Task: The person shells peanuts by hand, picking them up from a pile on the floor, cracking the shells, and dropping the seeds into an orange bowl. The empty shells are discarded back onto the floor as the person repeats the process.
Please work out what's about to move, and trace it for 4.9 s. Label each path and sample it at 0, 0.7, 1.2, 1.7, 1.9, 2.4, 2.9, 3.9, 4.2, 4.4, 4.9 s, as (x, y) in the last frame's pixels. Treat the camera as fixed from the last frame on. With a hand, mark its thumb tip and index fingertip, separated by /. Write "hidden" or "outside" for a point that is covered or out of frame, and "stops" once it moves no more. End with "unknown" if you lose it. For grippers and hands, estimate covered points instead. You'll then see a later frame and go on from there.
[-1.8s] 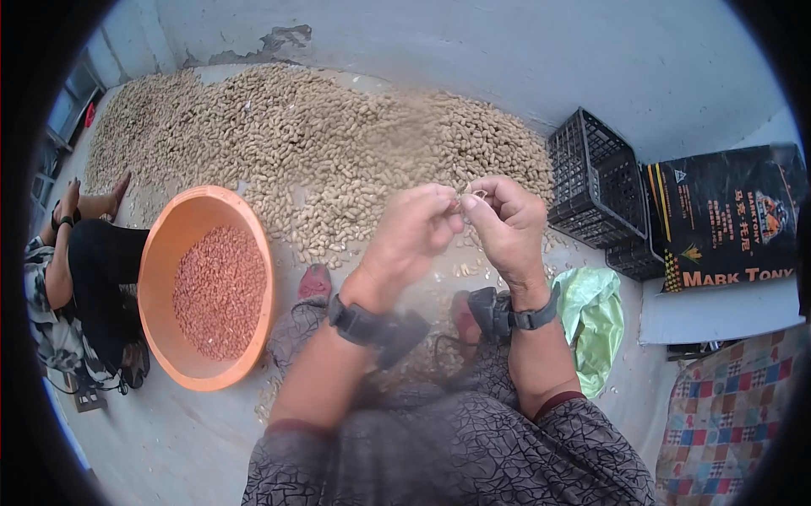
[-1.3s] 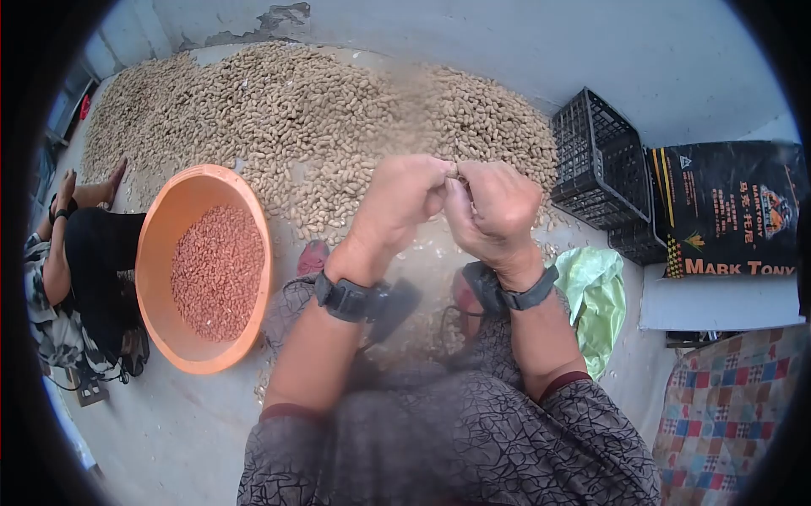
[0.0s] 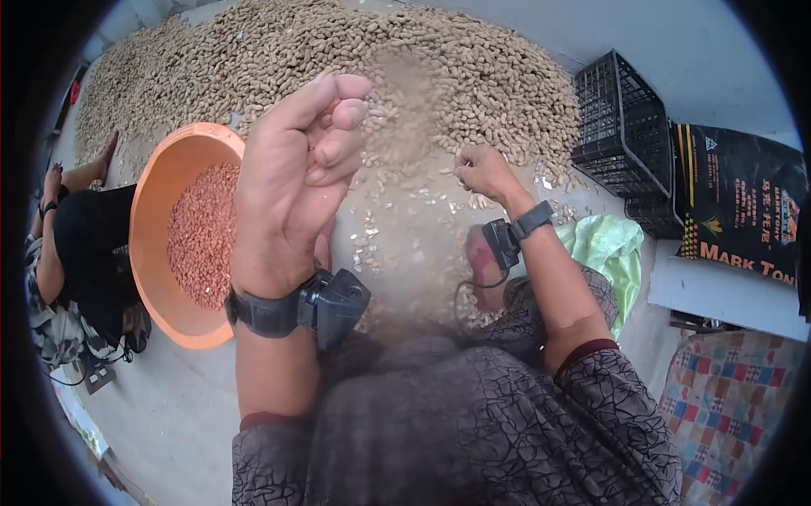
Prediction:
handful of red peanut kernels: hidden (302, 122) (323, 150) (341, 173) (353, 146) hidden hidden hidden hidden hidden hidden
handful of unshelled peanuts: hidden hidden hidden hidden hidden hidden (399, 141) (441, 114) (498, 151) (517, 157) (553, 147)
left hand: (322, 81)/(359, 86) (281, 105)/(311, 107) (284, 110)/(311, 117) (318, 120)/(356, 129) (344, 119)/(363, 129) (330, 118)/(350, 131) (339, 112)/(355, 128) (376, 87)/(403, 88) (425, 112)/(450, 125) (446, 127)/(465, 149) (260, 53)/(269, 58)
right hand: (462, 167)/(463, 172) (426, 179)/(425, 178) (421, 176)/(423, 179) (358, 139)/(360, 123) (416, 87)/(407, 94) (413, 165)/(403, 174) (399, 129)/(397, 127) (441, 87)/(422, 79) (497, 121)/(478, 116) (521, 132)/(502, 126) (557, 107)/(544, 119)

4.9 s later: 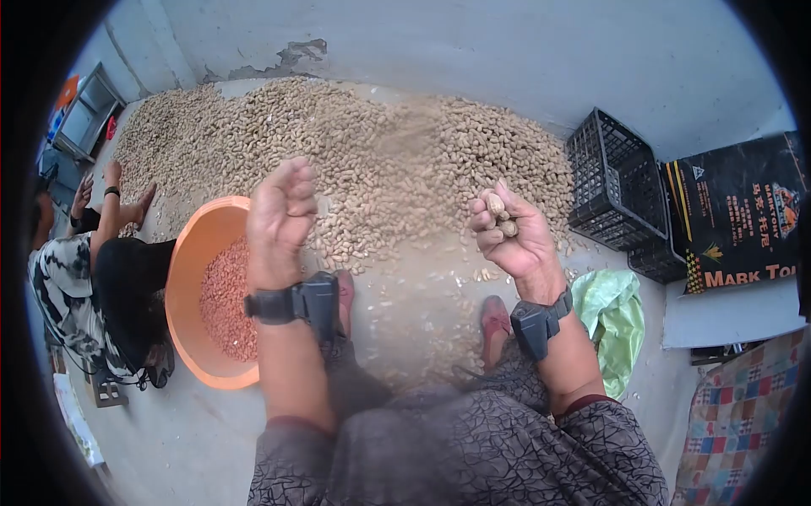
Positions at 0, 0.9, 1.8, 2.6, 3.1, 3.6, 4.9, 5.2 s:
peanut pod: hidden hidden hidden hidden (496, 203) (483, 204) (457, 218) (466, 215)
left hand: (293, 159)/(299, 163) (458, 207)/(469, 224) (492, 219)/(506, 199) (499, 234)/(516, 219) (500, 228)/(513, 195) (476, 211)/(491, 204) (447, 197)/(461, 215) (428, 197)/(442, 191)
right hand: (502, 184)/(492, 196) (468, 197)/(460, 210) (492, 197)/(468, 195) (487, 216)/(471, 208) (484, 220)/(479, 212) (470, 215)/(470, 209) (458, 224)/(466, 220) (486, 200)/(478, 211)

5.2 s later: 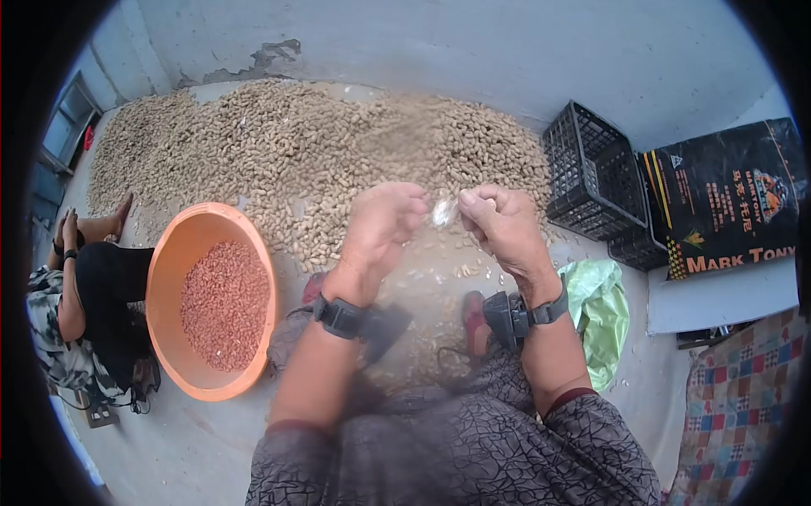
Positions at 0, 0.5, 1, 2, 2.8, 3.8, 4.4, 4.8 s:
peanut pod: hidden hidden (457, 207) (456, 211) (470, 220) (453, 202) (433, 215) (439, 218)
left hand: (405, 195)/(419, 188) (469, 225)/(466, 214) (456, 214)/(455, 209) (455, 212)/(461, 215) (470, 232)/(492, 212) (444, 203)/(455, 202) (424, 198)/(436, 211) (422, 191)/(436, 213)
right hand: (465, 195)/(457, 207) (462, 183)/(433, 215) (470, 183)/(453, 221) (468, 202)/(465, 203) (465, 217)/(451, 217) (459, 206)/(453, 218) (442, 223)/(445, 221) (453, 212)/(453, 218)

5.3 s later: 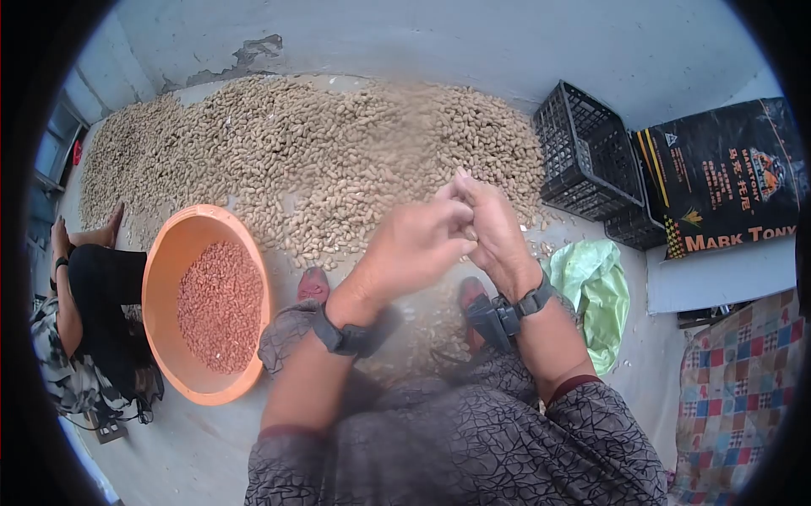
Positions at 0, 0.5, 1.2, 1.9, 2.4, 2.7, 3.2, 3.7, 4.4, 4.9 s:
handful of unshelled peanuts: hidden (459, 219) hidden hidden hidden hidden hidden hidden hidden (480, 233)
peanut pod: hidden (448, 191) (439, 182) (447, 199) (443, 199) (428, 202) (427, 202) (433, 200) (439, 205) hidden
left hand: (468, 237)/(470, 224) (445, 199)/(449, 201) (439, 191)/(446, 177) (442, 213)/(449, 215) (427, 191)/(438, 202) (413, 192)/(430, 199) (414, 194)/(425, 207) (424, 195)/(436, 207) (418, 203)/(445, 199) (404, 188)/(424, 178)
right hand: (462, 171)/(445, 200) (461, 174)/(448, 194) (452, 189)/(442, 188) (457, 200)/(458, 201) (461, 190)/(453, 187) (435, 213)/(431, 202) (439, 213)/(435, 199) (436, 214)/(434, 205) (444, 211)/(445, 205) (463, 183)/(441, 211)

